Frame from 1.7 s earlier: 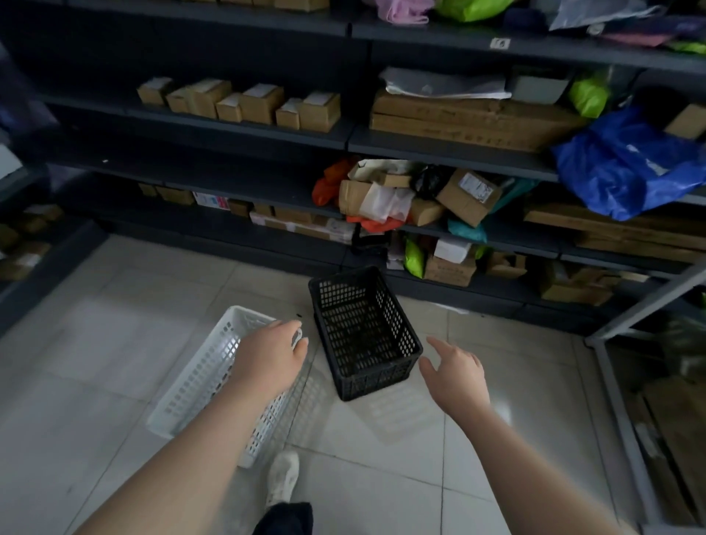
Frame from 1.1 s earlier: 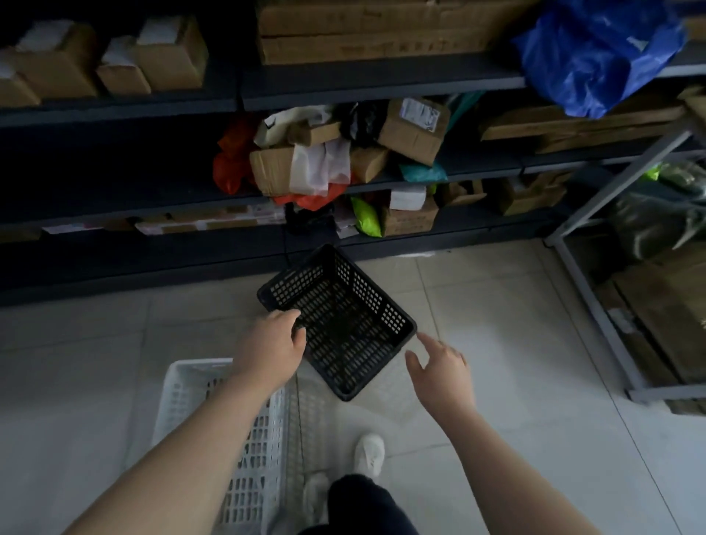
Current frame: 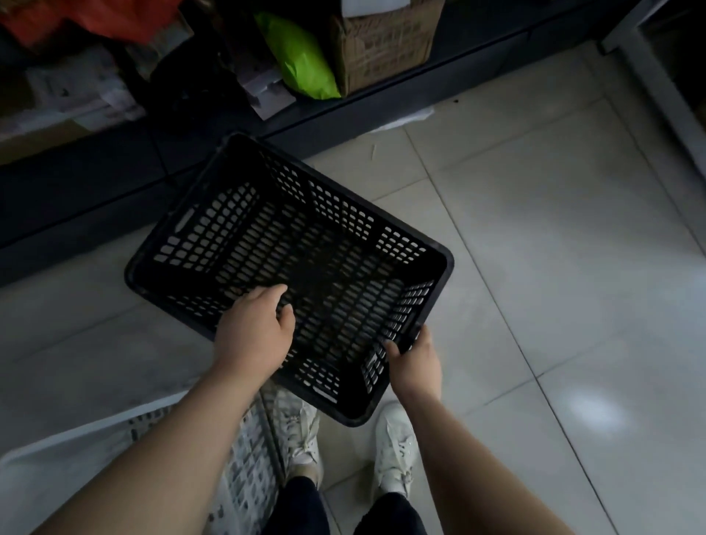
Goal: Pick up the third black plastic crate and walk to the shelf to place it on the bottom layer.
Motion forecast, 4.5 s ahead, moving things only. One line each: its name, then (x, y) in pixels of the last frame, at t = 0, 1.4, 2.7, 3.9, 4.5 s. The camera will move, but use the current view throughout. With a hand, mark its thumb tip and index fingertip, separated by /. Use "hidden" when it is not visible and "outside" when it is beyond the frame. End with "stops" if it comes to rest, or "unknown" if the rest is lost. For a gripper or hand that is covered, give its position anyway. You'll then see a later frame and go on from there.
black plastic crate: (296, 276) (338, 271) (573, 292) hidden hidden
left hand: (287, 302)/(281, 282) (223, 236)/(209, 231) outside/(208, 60) unknown
right hand: (388, 342)/(408, 330) (465, 258)/(455, 266) outside unknown

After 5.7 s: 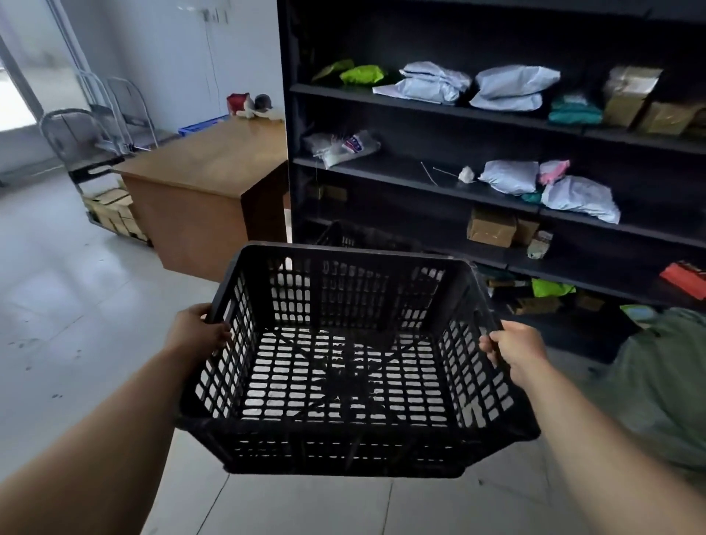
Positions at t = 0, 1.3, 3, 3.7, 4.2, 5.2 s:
black plastic crate: (353, 362) (358, 191) (373, 198) (367, 193) stops
left hand: (225, 330)/(228, 314) (301, 168)/(306, 168) (326, 186)/(325, 191) (336, 210)/(337, 215) stops
right hand: (493, 340)/(504, 322) (433, 195)/(440, 198) (428, 215)/(434, 217) (386, 223)/(393, 229) (385, 226)/(393, 231) (383, 209)/(390, 231)

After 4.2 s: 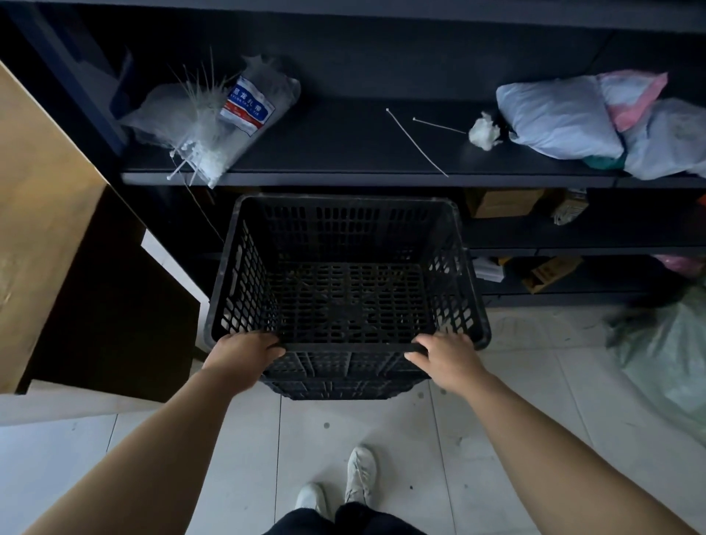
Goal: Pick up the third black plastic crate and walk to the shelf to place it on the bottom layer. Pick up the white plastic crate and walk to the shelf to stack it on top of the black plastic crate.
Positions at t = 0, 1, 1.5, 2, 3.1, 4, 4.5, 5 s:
black plastic crate: (347, 289) (349, 287) (348, 295) (336, 312) hidden hidden hidden hidden
left hand: (279, 343)/(279, 346) (285, 351)/(278, 346) (290, 348)/(284, 349) (343, 324)/(349, 314) outside unknown
right hand: (406, 349)/(415, 338) (409, 350)/(411, 344) (402, 348)/(415, 340) (478, 386)/(487, 369) unknown

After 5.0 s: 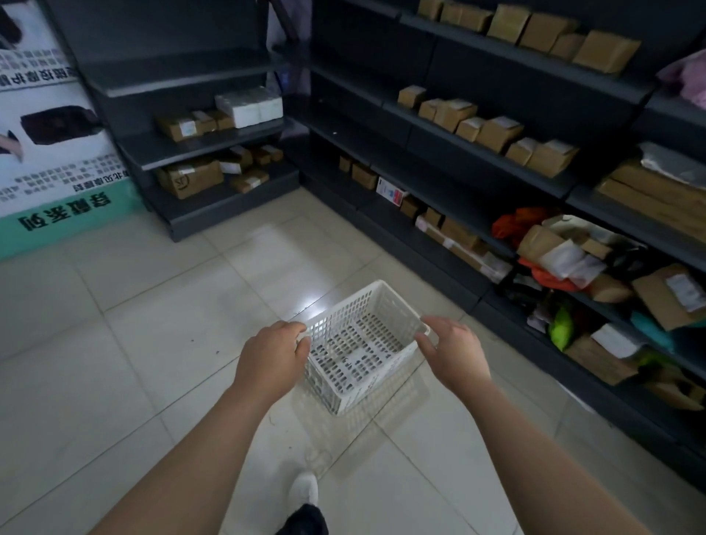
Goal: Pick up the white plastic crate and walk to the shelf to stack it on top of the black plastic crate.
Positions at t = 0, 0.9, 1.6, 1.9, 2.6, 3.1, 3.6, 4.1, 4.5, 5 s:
white plastic crate: (362, 345) (362, 345) (362, 345) (363, 347) (364, 353) (358, 337) (343, 317) (317, 382) outside hidden
left hand: (305, 333)/(304, 323) (346, 272)/(340, 275) (331, 333)/(328, 339) (320, 354)/(309, 364) (307, 361)/(314, 366) (296, 358)/(304, 363) (299, 384)/(306, 386) outside unknown
right hand: (418, 334)/(421, 319) (418, 254)/(416, 251) (396, 295)/(396, 292) (395, 302)/(401, 301) (399, 298)/(400, 308) (389, 268)/(390, 277) (367, 221)/(371, 234) (313, 226)/(318, 238) (194, 390)/(204, 398) unknown

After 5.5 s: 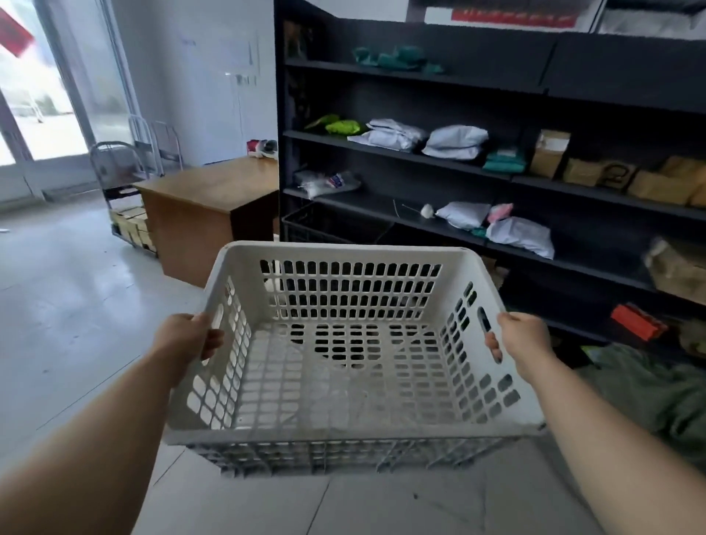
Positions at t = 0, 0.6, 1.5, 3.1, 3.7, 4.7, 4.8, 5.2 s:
white plastic crate: (353, 359) (316, 237) (338, 184) (338, 186) (330, 172) (327, 177) stops
left hand: (209, 313)/(217, 330) (225, 197)/(229, 211) (280, 155)/(281, 164) (307, 160)/(303, 165) (312, 166)/(310, 175) (307, 168)/(305, 175) stops
right hand: (502, 318)/(492, 326) (417, 221)/(413, 228) (408, 172)/(405, 176) (383, 179)/(392, 183) (345, 179)/(359, 188) (353, 191)/(354, 190) stops

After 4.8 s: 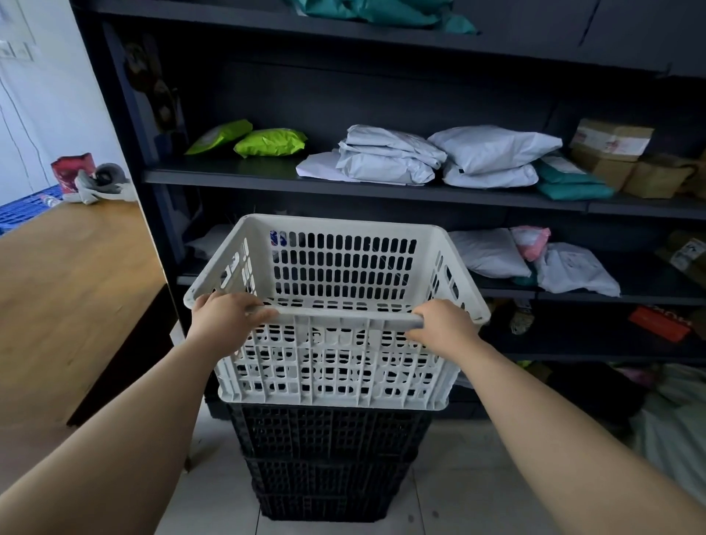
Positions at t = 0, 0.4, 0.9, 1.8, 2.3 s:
left hand: (279, 304)/(268, 313) (276, 307)/(266, 313) (259, 297)/(216, 285) (268, 296)/(218, 267) (267, 297)/(212, 269)
right hand: (409, 329)/(420, 333) (405, 329)/(420, 332) (426, 311)/(465, 294) (406, 310)/(460, 286) (402, 307)/(463, 285)

